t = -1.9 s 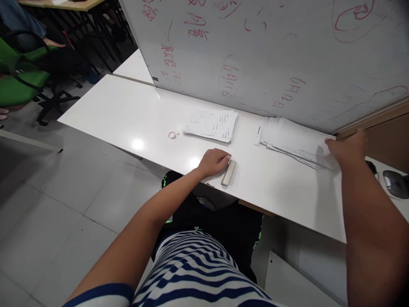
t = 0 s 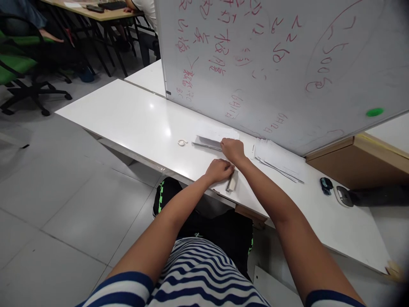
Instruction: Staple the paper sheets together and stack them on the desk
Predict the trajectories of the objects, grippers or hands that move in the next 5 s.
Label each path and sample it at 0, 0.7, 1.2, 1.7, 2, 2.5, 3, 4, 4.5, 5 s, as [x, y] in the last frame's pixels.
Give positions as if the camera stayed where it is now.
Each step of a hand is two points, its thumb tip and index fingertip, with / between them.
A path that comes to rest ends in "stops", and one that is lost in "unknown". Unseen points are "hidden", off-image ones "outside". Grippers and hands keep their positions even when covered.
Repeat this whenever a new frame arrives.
printed paper sheets: [216, 137] [269, 186] [252, 189] [233, 194] [223, 192] [235, 198] [286, 202] [281, 209] [295, 196] [291, 197]
left hand: [233, 167]/[230, 172] [232, 163]/[230, 170] [224, 172]/[228, 180] [213, 185]/[231, 194] [211, 186]/[209, 180] [220, 195]/[213, 184] [262, 185]/[256, 181] [254, 182]/[236, 188] [267, 182]/[263, 180] [273, 187]/[267, 171]
right hand: [223, 143]/[224, 145] [287, 193]/[282, 190] [261, 203]/[254, 197] [241, 206]/[233, 204] [234, 206]/[228, 202] [248, 197]/[246, 192] [293, 205]/[290, 199] [293, 212]/[288, 205] [297, 204]/[296, 200] [292, 203]/[293, 198]

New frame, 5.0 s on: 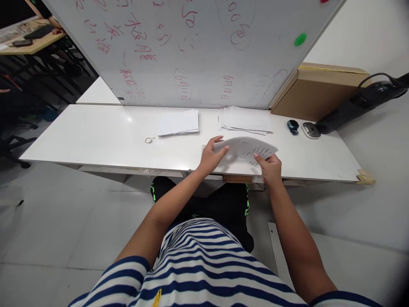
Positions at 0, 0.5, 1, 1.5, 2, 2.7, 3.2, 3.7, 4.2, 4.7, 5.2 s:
printed paper sheets: [245, 149] [244, 153] [245, 155] [244, 156] [245, 156] [244, 170] [229, 180] [225, 181] [228, 185] stops
left hand: [228, 147]/[222, 135] [227, 149]/[225, 142] [230, 149]/[230, 148] [230, 150]/[229, 151] [232, 154]/[232, 149] [209, 133]/[213, 134] [221, 149]/[218, 146] [221, 151]/[218, 150] stops
right hand: [254, 154]/[257, 151] [251, 158]/[254, 154] [251, 158]/[253, 152] [251, 159]/[253, 149] [250, 161]/[250, 154] [252, 174]/[253, 171] [238, 182]/[237, 178] [234, 182]/[233, 179] stops

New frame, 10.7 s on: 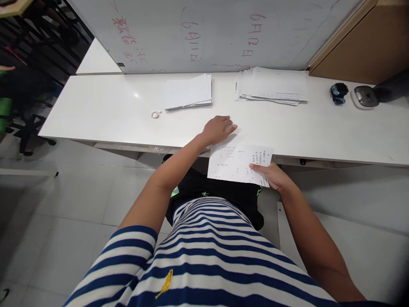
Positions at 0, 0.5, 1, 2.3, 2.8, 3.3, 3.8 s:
printed paper sheets: [239, 164] [241, 166] [239, 168] [240, 170] [240, 165] [236, 166] [253, 174]
right hand: [249, 165]/[248, 160] [250, 164]/[248, 160] [251, 165]/[248, 162] [252, 166]/[249, 164] [252, 164]/[252, 164] [247, 167]/[248, 167] [265, 172]/[262, 167]

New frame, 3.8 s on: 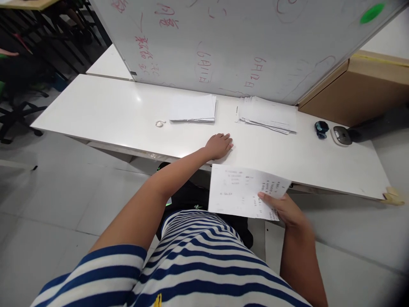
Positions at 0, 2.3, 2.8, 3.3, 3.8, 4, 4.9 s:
printed paper sheets: [247, 192] hidden [269, 114] stops
left hand: [232, 145]/[231, 141] [211, 136]/[215, 130] [211, 136]/[213, 132] [210, 137]/[212, 135] [209, 138]/[213, 135] [208, 138]/[212, 135] [191, 120]/[196, 122]

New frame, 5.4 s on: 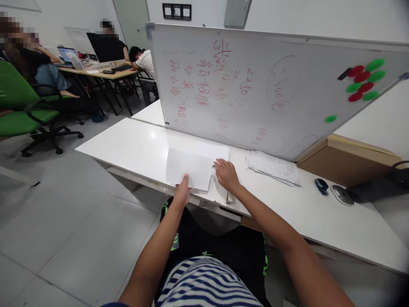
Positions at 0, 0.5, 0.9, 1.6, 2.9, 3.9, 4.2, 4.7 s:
blank white paper sheets: [189, 170] [185, 181] [189, 182] [193, 184] [198, 190] stops
left hand: [187, 174]/[184, 172] [182, 185]/[178, 183] [185, 186]/[181, 183] [190, 187]/[184, 184] [191, 184]/[202, 182] [198, 188]/[203, 186] stops
right hand: [216, 170]/[213, 163] [220, 167]/[216, 166] [217, 166]/[217, 168] [213, 166]/[217, 168] [206, 194]/[202, 189] [205, 199]/[201, 197] [204, 201]/[202, 196] [203, 202]/[202, 196]

